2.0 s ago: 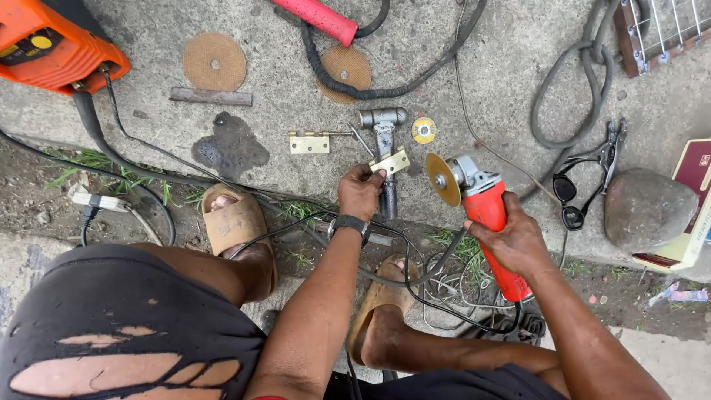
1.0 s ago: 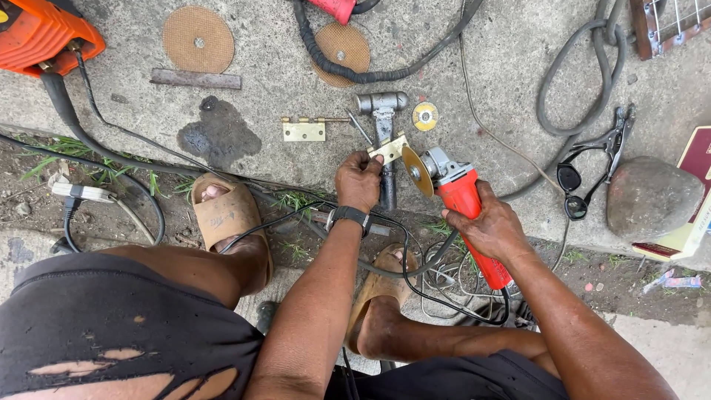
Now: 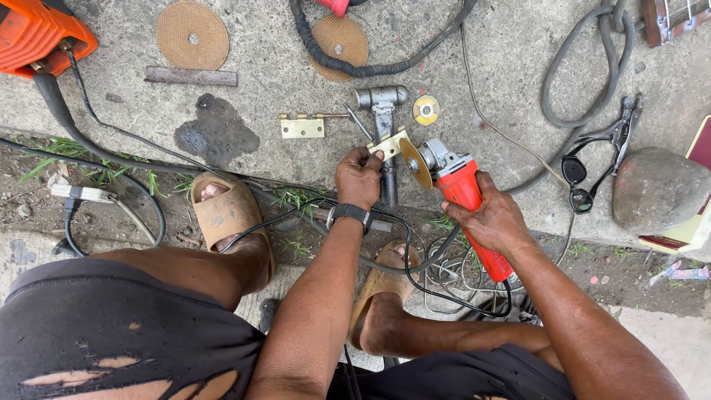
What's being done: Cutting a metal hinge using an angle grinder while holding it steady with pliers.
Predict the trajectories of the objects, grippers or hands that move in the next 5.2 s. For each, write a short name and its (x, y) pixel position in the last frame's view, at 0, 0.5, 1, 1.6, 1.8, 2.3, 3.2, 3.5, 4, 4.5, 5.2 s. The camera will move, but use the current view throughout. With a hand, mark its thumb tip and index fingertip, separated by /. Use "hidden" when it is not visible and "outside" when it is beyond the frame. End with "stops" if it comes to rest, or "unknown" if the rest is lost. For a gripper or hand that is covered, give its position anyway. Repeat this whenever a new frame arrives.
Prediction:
red angle grinder: (463, 198) (463, 198) (464, 194) (464, 187) (463, 185) (462, 182) (464, 182) (465, 180) (471, 190) (469, 179) (484, 201)
left hand: (376, 154)/(375, 158) (375, 154)/(375, 159) (378, 157)/(377, 160) (380, 156)/(377, 160) (379, 156)/(377, 159) (379, 155)/(377, 159) (379, 153)/(376, 156) (381, 154)/(379, 157) (383, 153)/(381, 156) (384, 153)/(383, 157) (381, 151)/(378, 142)
right hand: (444, 208)/(468, 185) (443, 207)/(466, 185) (443, 203)/(467, 181) (443, 196)/(467, 174) (443, 195)/(467, 173) (443, 192)/(468, 169) (444, 192)/(469, 169) (445, 192)/(468, 167) (447, 201)/(472, 178) (448, 190)/(472, 168) (466, 211)/(492, 188)

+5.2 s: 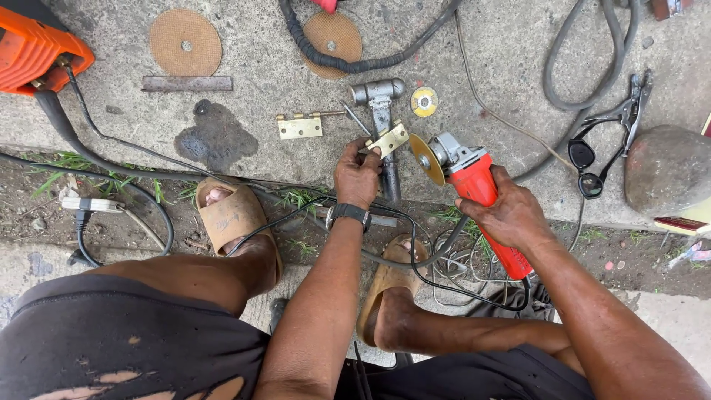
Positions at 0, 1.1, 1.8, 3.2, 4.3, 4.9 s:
red angle grinder: (479, 194) (470, 188) (466, 174) stops
right hand: (461, 205)/(486, 180) (449, 199)/(474, 174) (445, 186)/(471, 162) stops

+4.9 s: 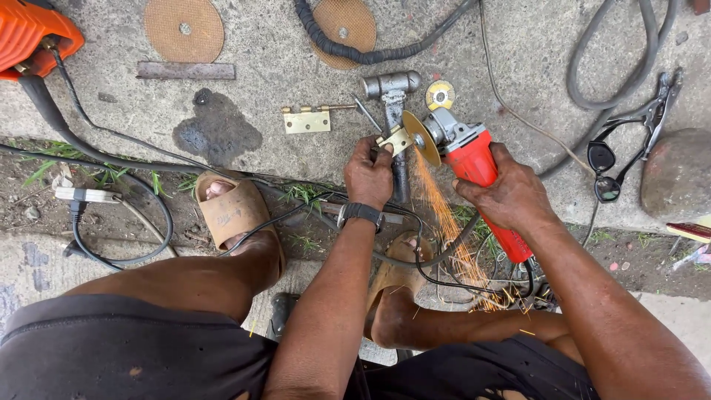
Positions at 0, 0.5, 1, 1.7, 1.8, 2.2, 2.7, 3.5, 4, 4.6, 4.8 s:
red angle grinder: (478, 172) (479, 176) (478, 171) (478, 174) (478, 173) (478, 172) (478, 172) (487, 170) (628, 133) outside outside
brass hinge: (396, 141) (395, 140) (394, 140) (393, 140) (393, 140) (394, 141) (394, 140) (395, 142) (390, 139) (374, 138) (374, 138)
left hand: (384, 147)/(381, 140) (385, 146)/(381, 140) (386, 146)/(381, 140) (387, 147)/(382, 141) (383, 145)/(380, 139) (384, 146)/(381, 141) (387, 146)/(381, 140) (385, 147)/(380, 142) (415, 154)/(403, 142) (656, 342)/(631, 265) (672, 383)/(664, 310)
right hand: (456, 186)/(485, 157) (458, 189)/(486, 162) (457, 185)/(485, 159) (457, 188)/(486, 161) (456, 189)/(485, 160) (458, 185)/(486, 157) (457, 186)/(485, 157) (466, 182)/(494, 155) (621, 129)/(638, 100) outside outside

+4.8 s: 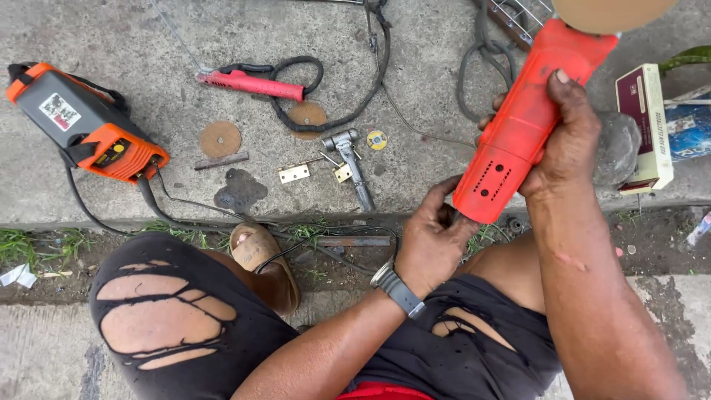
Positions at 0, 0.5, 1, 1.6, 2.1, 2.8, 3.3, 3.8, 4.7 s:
red angle grinder: (528, 106) (508, 137) (487, 139) (477, 134) (479, 136) (493, 146) (489, 144) stops
brass hinge: (293, 172) (293, 172) (293, 172) (308, 167) (311, 177) (357, 179) (360, 186) (366, 189) (374, 185)
left hand: (479, 219)/(464, 181) (462, 226)/(461, 192) (402, 204)/(394, 173) (306, 178)/(300, 159) (312, 180)/(292, 167) (349, 197)/(343, 178) (346, 196)/(351, 188) (347, 193)/(358, 192) (361, 196)/(359, 195)
right hand: (561, 83)/(531, 76) (512, 113)/(515, 116) (498, 114)/(494, 112) (486, 115)/(474, 117) (490, 118)/(478, 116) (503, 129)/(494, 127) (497, 127)/(489, 125) (492, 126)/(487, 124) (489, 129)/(489, 127)

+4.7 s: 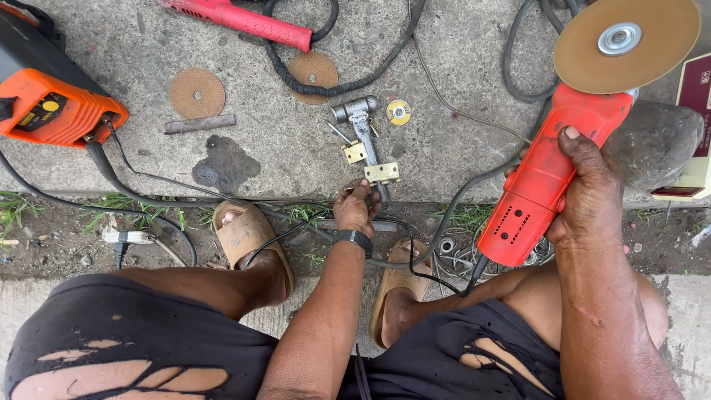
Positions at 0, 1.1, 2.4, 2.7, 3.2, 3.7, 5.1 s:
red angle grinder: (559, 153) (511, 172) (445, 196) (445, 197) (444, 197) (443, 196) (453, 182)
brass hinge: (381, 172) (381, 161) (371, 158) stops
left hand: (364, 182)/(360, 181) (366, 177)/(365, 173) (355, 173)/(357, 169) stops
right hand: (572, 138)/(562, 128) (492, 188)/(511, 154) (429, 205)/(450, 181) (432, 206)/(451, 183) (431, 206)/(450, 183) (431, 206)/(449, 183) (432, 194)/(456, 170)

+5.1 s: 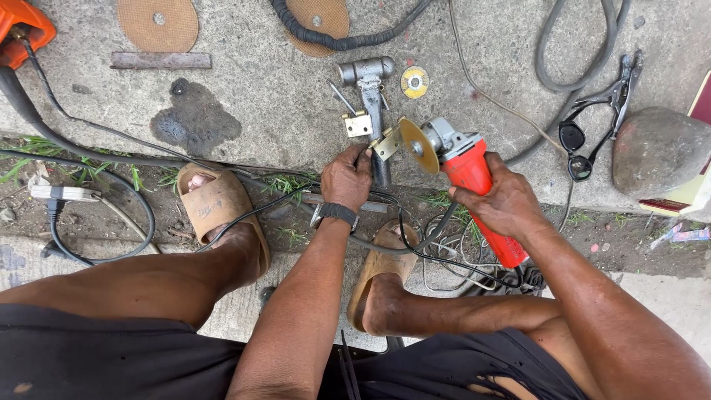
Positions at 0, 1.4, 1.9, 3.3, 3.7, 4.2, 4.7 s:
red angle grinder: (473, 180) (458, 184) (457, 180) (455, 177) (458, 181) (455, 177) (454, 176)
right hand: (450, 191)/(476, 165) (443, 198)/(464, 171) (440, 195)/(464, 167) (441, 190)/(462, 163) (444, 198)/(465, 173) (439, 193)/(462, 164) (439, 192)/(462, 164)

